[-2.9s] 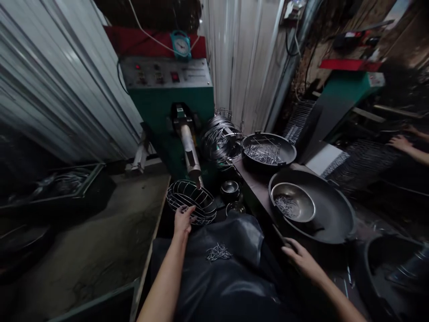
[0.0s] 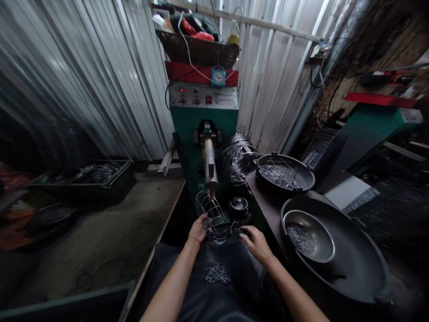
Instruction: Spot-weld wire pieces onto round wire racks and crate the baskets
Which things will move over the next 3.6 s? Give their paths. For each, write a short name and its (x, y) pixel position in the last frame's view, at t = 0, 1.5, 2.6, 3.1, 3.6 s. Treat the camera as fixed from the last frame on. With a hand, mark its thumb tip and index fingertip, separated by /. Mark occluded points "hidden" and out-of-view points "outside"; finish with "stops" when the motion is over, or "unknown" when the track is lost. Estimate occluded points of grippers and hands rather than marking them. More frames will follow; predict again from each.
round wire basket: hidden (212, 214) (204, 216) (201, 218) (195, 217)
metal cutting pliers: hidden hidden hidden (284, 269) (225, 224)
right hand: (243, 234)/(240, 230) (227, 211)/(225, 209) outside (285, 289)/(281, 283) (237, 229)/(237, 229)

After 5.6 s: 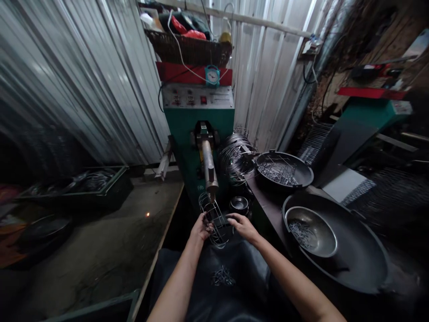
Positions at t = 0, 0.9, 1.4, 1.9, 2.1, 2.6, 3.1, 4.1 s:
left hand: (206, 212)/(205, 221) (209, 213)/(208, 219) (210, 231)/(200, 220) (215, 226)/(206, 214) (214, 222)/(205, 210) (212, 220)/(204, 210) (213, 221)/(204, 213) (209, 214)/(205, 214)
right hand: (229, 220)/(226, 219) (221, 212)/(220, 215) (227, 227)/(225, 226) (222, 214)/(221, 215) (219, 208)/(217, 209) (222, 214)/(221, 213) (224, 221)/(225, 222) (221, 214)/(220, 214)

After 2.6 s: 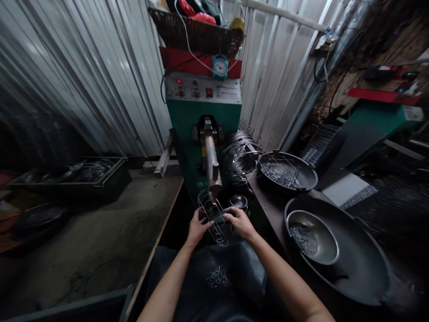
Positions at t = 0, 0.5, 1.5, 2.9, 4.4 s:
left hand: (213, 221)/(204, 209) (213, 222)/(205, 213) (209, 215)/(205, 213) (205, 214)/(209, 215) (214, 225)/(206, 212)
right hand: (223, 216)/(222, 215) (226, 224)/(227, 225) (223, 216)/(222, 216) (226, 220)/(225, 222) (223, 216)/(222, 214)

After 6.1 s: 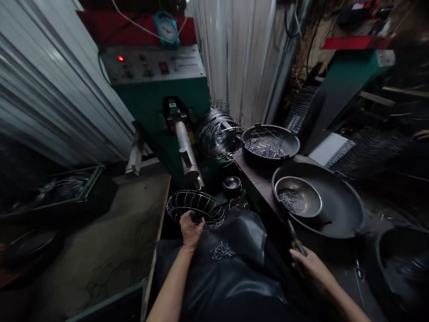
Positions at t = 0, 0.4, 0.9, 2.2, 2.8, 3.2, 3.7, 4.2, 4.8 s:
round wire basket: (195, 208) (189, 209) (186, 211) (205, 205) stops
metal cutting pliers: hidden (232, 205) (223, 204) hidden hidden hidden hidden hidden hidden
left hand: (202, 218)/(194, 213) (194, 219)/(193, 213) (192, 222)/(195, 215) (204, 212)/(198, 201) (202, 209)/(196, 199) (204, 208)/(197, 200) (207, 209)/(199, 202) (206, 207)/(197, 200) (203, 206)/(196, 199)

